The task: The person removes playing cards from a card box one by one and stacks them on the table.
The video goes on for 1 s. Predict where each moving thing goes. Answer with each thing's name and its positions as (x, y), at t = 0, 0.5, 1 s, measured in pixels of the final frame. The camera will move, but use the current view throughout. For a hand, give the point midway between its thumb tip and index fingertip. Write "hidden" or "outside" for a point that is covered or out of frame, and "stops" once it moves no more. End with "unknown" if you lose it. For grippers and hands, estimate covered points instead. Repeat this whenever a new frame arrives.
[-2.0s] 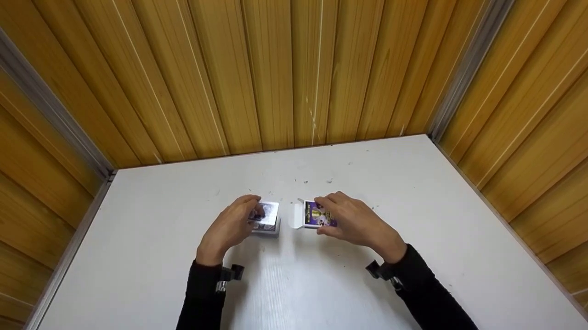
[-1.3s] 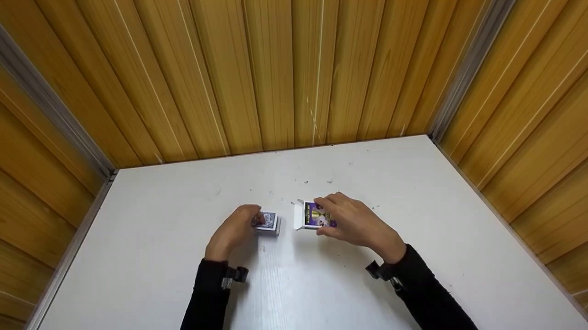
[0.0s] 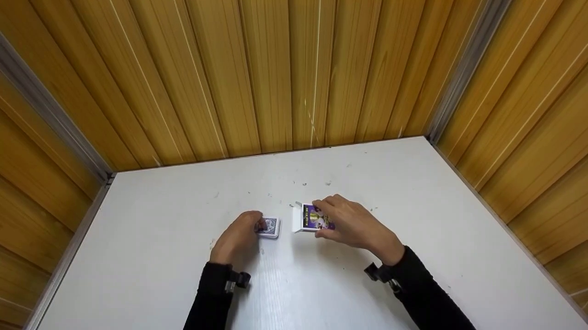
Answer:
left hand: (258, 236) (266, 222) (300, 215)

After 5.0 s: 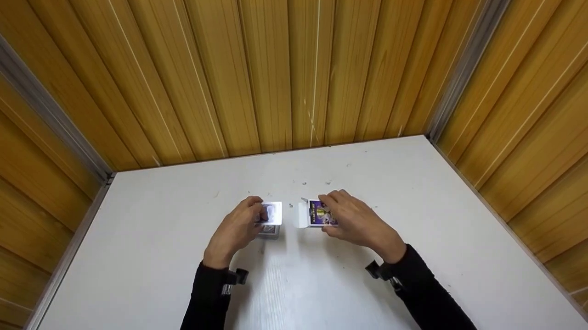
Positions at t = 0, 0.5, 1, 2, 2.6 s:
blue-backed playing card: (270, 213) (265, 221) (268, 223) stops
left hand: (267, 227) (259, 230) (260, 232) (261, 237) (278, 211)

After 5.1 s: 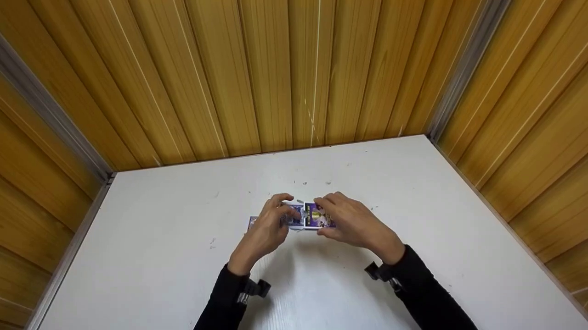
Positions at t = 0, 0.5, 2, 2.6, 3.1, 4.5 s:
blue-backed playing card: (293, 215) (295, 219) (265, 214) (268, 222) (268, 224) (271, 226)
left hand: (295, 227) (301, 233) (262, 228) (264, 233) (262, 235) (280, 212)

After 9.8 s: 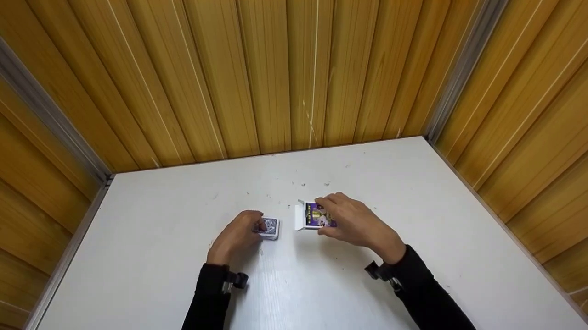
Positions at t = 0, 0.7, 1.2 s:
left hand: (265, 237) (263, 238) (274, 211)

